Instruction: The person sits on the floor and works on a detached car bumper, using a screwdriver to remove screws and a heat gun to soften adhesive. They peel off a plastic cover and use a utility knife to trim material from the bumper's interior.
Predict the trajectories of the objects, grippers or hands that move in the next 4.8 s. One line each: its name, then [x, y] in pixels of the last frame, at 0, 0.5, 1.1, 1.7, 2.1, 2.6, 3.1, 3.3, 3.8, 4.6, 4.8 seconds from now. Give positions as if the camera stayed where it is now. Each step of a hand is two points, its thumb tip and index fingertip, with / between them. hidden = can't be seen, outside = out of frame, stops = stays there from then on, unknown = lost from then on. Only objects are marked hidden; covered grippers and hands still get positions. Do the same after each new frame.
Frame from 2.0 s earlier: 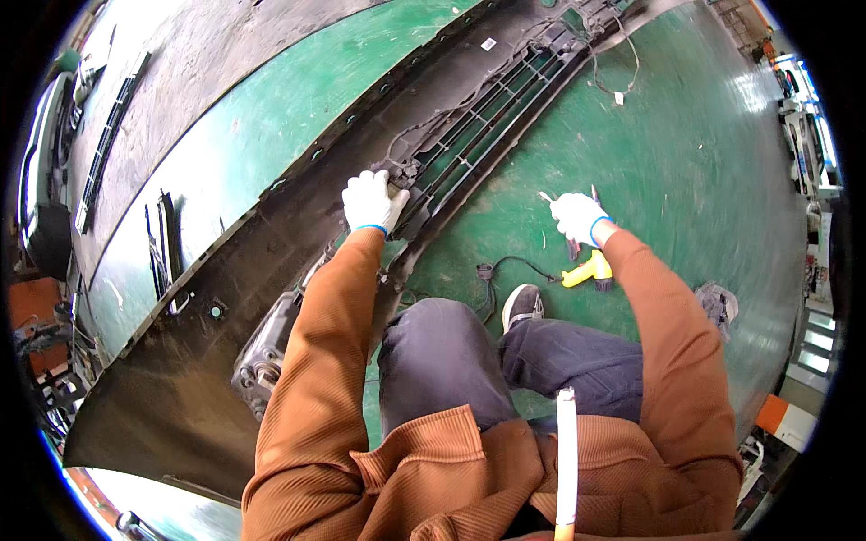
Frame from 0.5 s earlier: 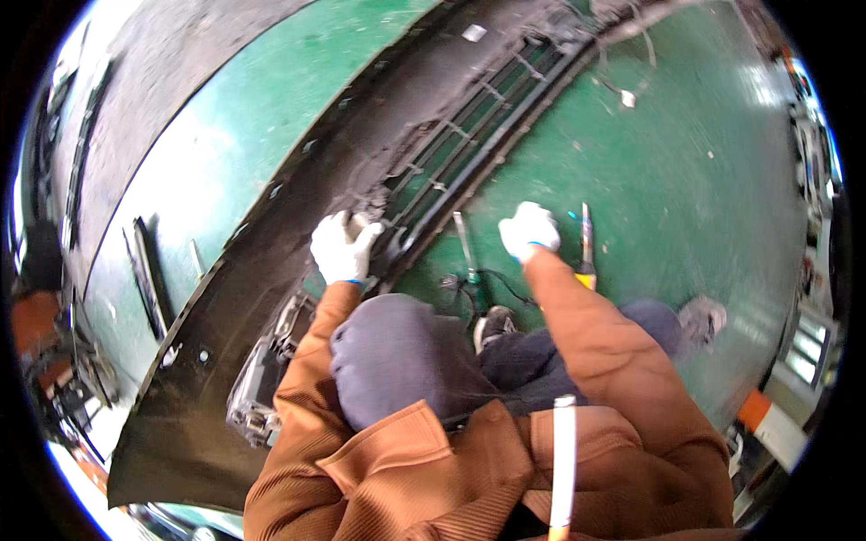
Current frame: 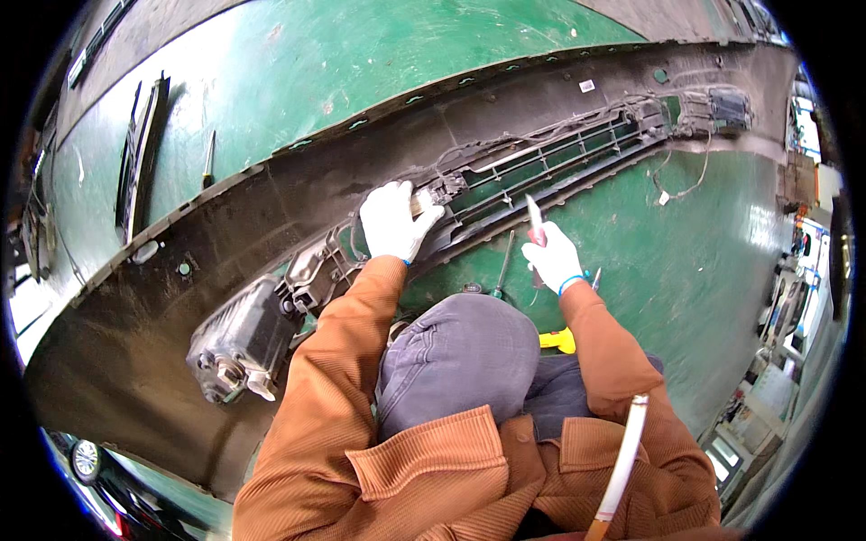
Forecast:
red and black utility knife: [537, 230] [464, 194] [462, 192] [449, 190] stops
right hand: [525, 249]/[533, 240] [464, 203]/[471, 188] [465, 201]/[470, 190] [455, 188]/[467, 184] [456, 187]/[466, 184] [455, 183]/[467, 183] [448, 189]/[464, 187] [452, 187]/[464, 185] [463, 186]/[462, 183] [464, 186]/[465, 182] [457, 184]/[464, 182]

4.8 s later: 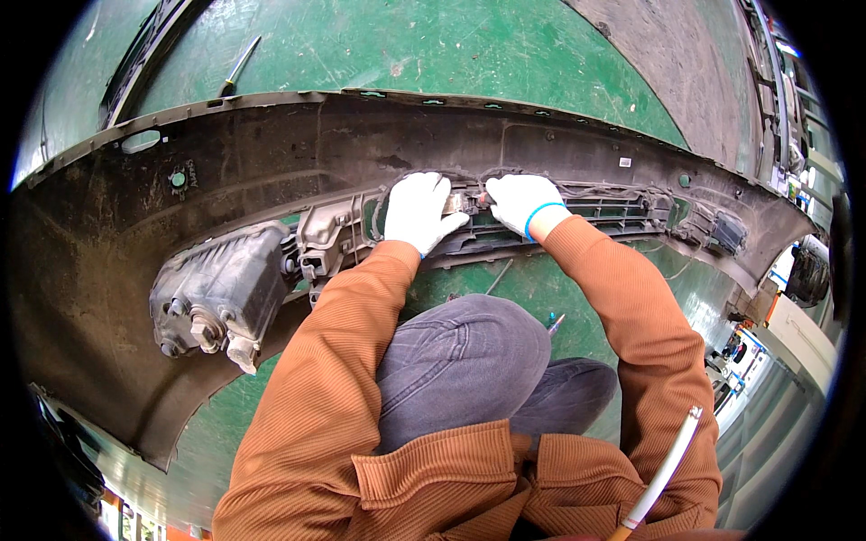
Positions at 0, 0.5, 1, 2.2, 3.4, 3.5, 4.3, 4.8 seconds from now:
left hand: [465, 218]/[445, 184] [464, 215]/[444, 186] [465, 218]/[445, 185] [466, 218]/[446, 184] [467, 202]/[455, 194] [463, 209]/[462, 208] [475, 215]/[477, 211] [470, 220]/[470, 204]

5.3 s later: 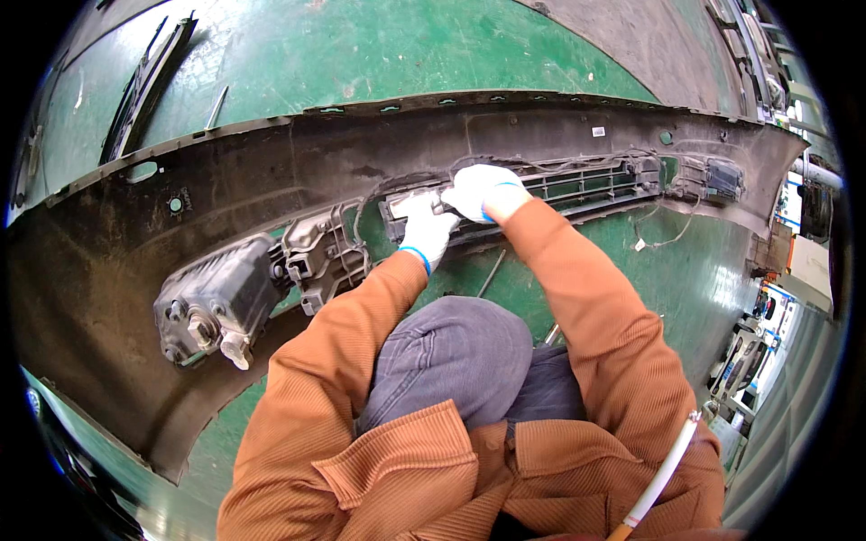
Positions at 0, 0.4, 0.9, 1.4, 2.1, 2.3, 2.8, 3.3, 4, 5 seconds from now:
red and black utility knife: hidden hidden [522, 264] [471, 240] [496, 176] [493, 177] [465, 172] [464, 175] [469, 177] [471, 176]
green-handled screwdriver: [490, 276] [490, 276] [490, 276] [454, 260] [405, 239] [405, 240] [411, 247] [414, 249] [413, 255] [414, 258]
left hand: [459, 213]/[458, 199] [456, 214]/[457, 206] [456, 226]/[456, 217] [446, 240]/[445, 233] [391, 276]/[374, 244] [392, 273]/[374, 241] [374, 270]/[390, 264] [402, 277]/[408, 272] [412, 280]/[397, 262] [398, 277]/[405, 276]
right hand: [446, 194]/[463, 198] [448, 206]/[464, 210] [500, 267]/[505, 273] [450, 247]/[456, 248] [482, 178]/[488, 184] [478, 183]/[487, 184] [456, 180]/[460, 176] [457, 185]/[459, 178] stops

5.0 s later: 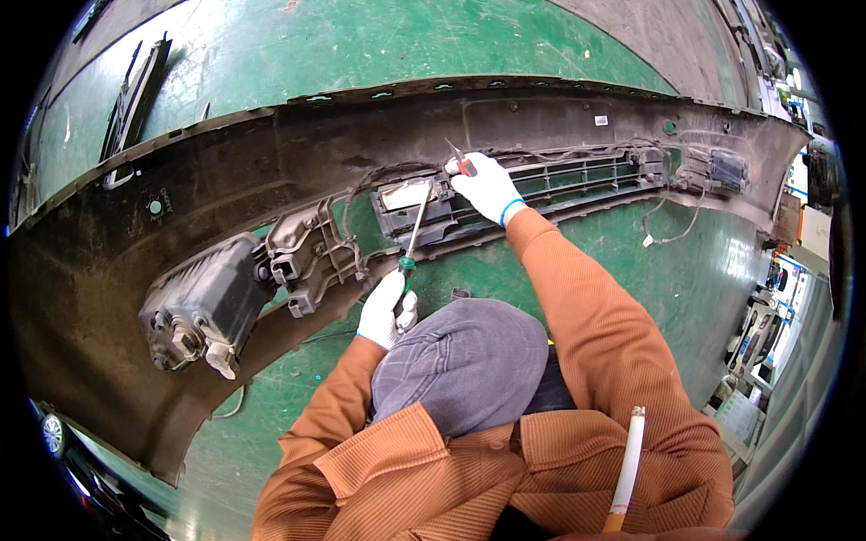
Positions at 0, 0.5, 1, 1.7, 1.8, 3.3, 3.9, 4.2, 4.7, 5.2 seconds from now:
red and black utility knife: [465, 165] [465, 165] [465, 166] [465, 169] [465, 168] [468, 166] [466, 165] [468, 167] [482, 164] [516, 154]
green-handled screwdriver: [409, 253] [412, 250] [420, 251] [409, 249] [410, 248] [413, 244] [415, 244] [416, 243] [415, 239] [405, 235]
left hand: [396, 276]/[404, 275] [406, 270]/[418, 279] [412, 262]/[431, 287] [420, 267]/[404, 276] [419, 264]/[404, 276] [415, 275]/[403, 259] [407, 270]/[419, 265] [421, 275]/[413, 260] [416, 272]/[412, 267] [399, 272]/[394, 278]
right hand: [454, 180]/[456, 169] [455, 180]/[455, 169] [454, 180]/[454, 169] [455, 180]/[455, 169] [455, 180]/[455, 169] [458, 181]/[458, 168] [458, 180]/[457, 168] [460, 179]/[459, 168] [462, 174]/[459, 164] [503, 172]/[496, 168]

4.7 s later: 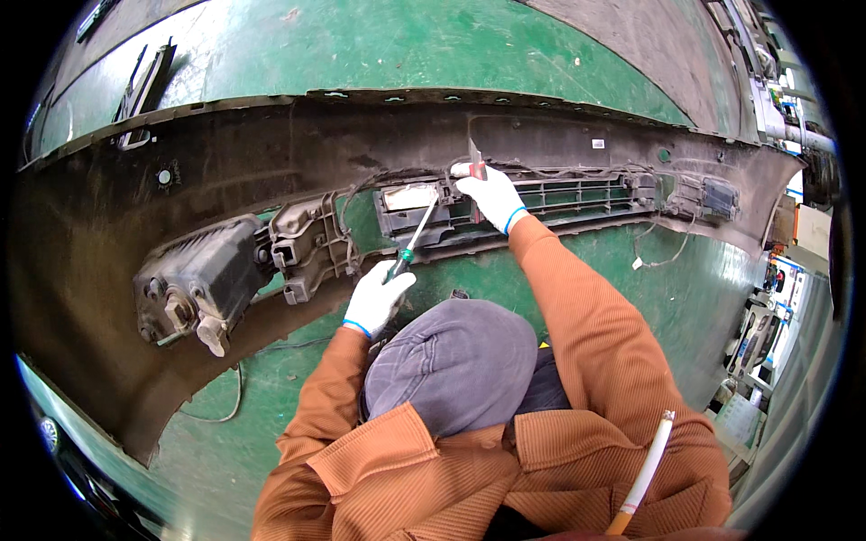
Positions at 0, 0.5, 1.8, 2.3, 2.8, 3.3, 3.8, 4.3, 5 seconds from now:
red and black utility knife: [476, 173] [507, 163] [498, 273] stops
green-handled screwdriver: [409, 246] [399, 242] [403, 297] [417, 301] stops
left hand: [409, 276]/[405, 272] [392, 276]/[387, 283] [387, 327]/[369, 303] [426, 232]/[425, 191] [422, 226]/[422, 189] [422, 226]/[420, 193] [422, 229]/[421, 191] [424, 226]/[422, 190] [430, 211]/[425, 180]
right hand: [457, 183]/[453, 175] [496, 182]/[489, 178] [463, 201]/[458, 177] [457, 191]/[449, 177] [456, 197]/[447, 172] [455, 204]/[444, 173] [452, 205]/[443, 175] [433, 190]/[447, 173] [494, 216]/[497, 211]

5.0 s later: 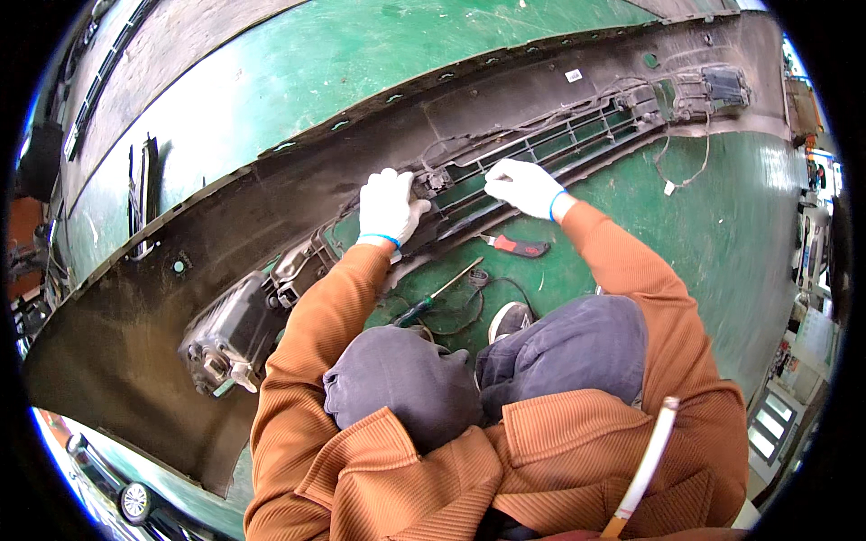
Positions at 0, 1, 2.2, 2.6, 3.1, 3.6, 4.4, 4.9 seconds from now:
green-handled screwdriver: [433, 296] [436, 299] [470, 150] [436, 142] [430, 165] [452, 175] [437, 221] [432, 233]
right hand: [490, 191]/[494, 184] [467, 290]/[463, 286] [471, 174]/[481, 143] [427, 134]/[434, 103] [462, 142]/[460, 129] [493, 161]/[495, 151] [465, 239]/[480, 225] [454, 266]/[464, 235]

